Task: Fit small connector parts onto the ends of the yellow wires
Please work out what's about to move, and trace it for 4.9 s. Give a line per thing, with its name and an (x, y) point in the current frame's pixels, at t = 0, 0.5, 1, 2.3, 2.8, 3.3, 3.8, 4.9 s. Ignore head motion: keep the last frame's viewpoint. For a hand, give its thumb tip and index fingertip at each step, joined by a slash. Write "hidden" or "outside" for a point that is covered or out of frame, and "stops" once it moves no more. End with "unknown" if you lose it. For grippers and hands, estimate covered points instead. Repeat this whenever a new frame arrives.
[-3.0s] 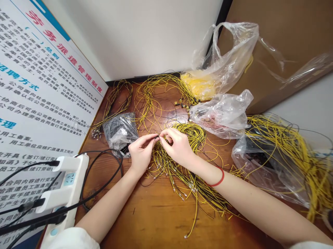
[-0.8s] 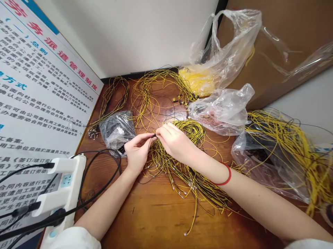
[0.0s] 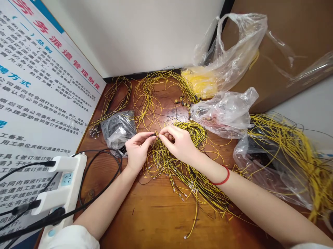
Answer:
left hand: (156, 137)/(153, 133) (157, 137)/(154, 134) (157, 137)/(155, 135) (155, 136)/(153, 134) (157, 137)/(155, 133) (158, 136)/(156, 133) (157, 139)/(157, 143) (155, 137)/(154, 143)
right hand: (160, 135)/(161, 138) (160, 136)/(161, 139) (159, 136)/(159, 138) (159, 136)/(160, 138) (158, 137)/(158, 138) (158, 137)/(158, 140) (151, 135)/(150, 137) (148, 135)/(150, 137)

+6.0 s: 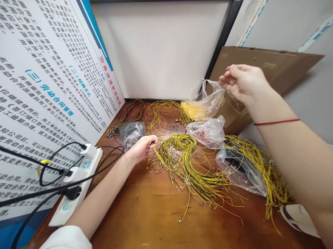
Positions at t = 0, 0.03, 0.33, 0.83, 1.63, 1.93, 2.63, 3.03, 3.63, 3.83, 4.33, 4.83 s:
yellow and black wire pair: (156, 149) (156, 149) (155, 149) (159, 151) (161, 140) (159, 137) (157, 140) (157, 131) (158, 120) stops
small black connector sleeve: (152, 143) (152, 143) (151, 145) (156, 152) hidden hidden hidden hidden hidden hidden hidden hidden
left hand: (159, 138)/(155, 144) (160, 138)/(156, 144) (158, 139)/(154, 146) (163, 147)/(158, 153) (165, 138)/(161, 145) (157, 136)/(152, 142) (166, 136)/(161, 142) (149, 122)/(153, 123) (144, 115)/(129, 104) (153, 124)/(151, 120) (143, 108)/(142, 102) (143, 111)/(141, 106)
right hand: (226, 66)/(228, 70) (222, 70)/(225, 74) (188, 113)/(191, 115) (153, 133)/(154, 139) (190, 125)/(195, 130) (213, 111)/(216, 118) (165, 136)/(162, 136) (181, 121)/(179, 127) (191, 122)/(189, 127) (198, 118)/(197, 123) (199, 122)/(198, 127) (200, 123)/(198, 127)

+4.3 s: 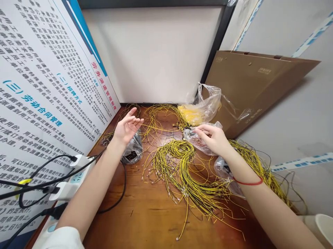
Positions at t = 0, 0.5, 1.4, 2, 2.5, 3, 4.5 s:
yellow and black wire pair: (156, 128) (154, 128) (172, 132) (159, 126) (162, 133) (166, 127) (166, 131)
left hand: (136, 116)/(135, 109) (137, 118)/(135, 113) (170, 124)/(171, 123) (146, 110)/(148, 108) (159, 114)/(157, 114) (168, 124)/(160, 118) (165, 121)/(165, 122)
right hand: (195, 130)/(194, 134) (195, 131)/(194, 135) (177, 143)/(173, 141) (185, 157)/(182, 157) (178, 141)/(177, 144) (168, 120)/(170, 123) (172, 119)/(171, 126)

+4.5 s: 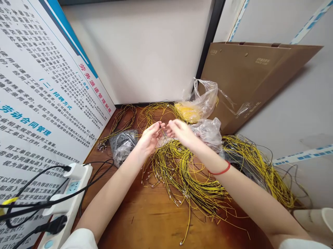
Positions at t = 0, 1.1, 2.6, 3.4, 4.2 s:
yellow and black wire pair: (163, 131) (162, 132) (162, 138) (163, 138) (166, 139)
left hand: (161, 121)/(161, 122) (157, 119)/(158, 120) (160, 118)/(160, 121) (168, 131)/(165, 133) (168, 125)/(166, 129)
right hand: (168, 119)/(167, 126) (168, 125)/(166, 129) (159, 135)/(160, 145) (166, 129)/(165, 132) (164, 139)/(165, 148)

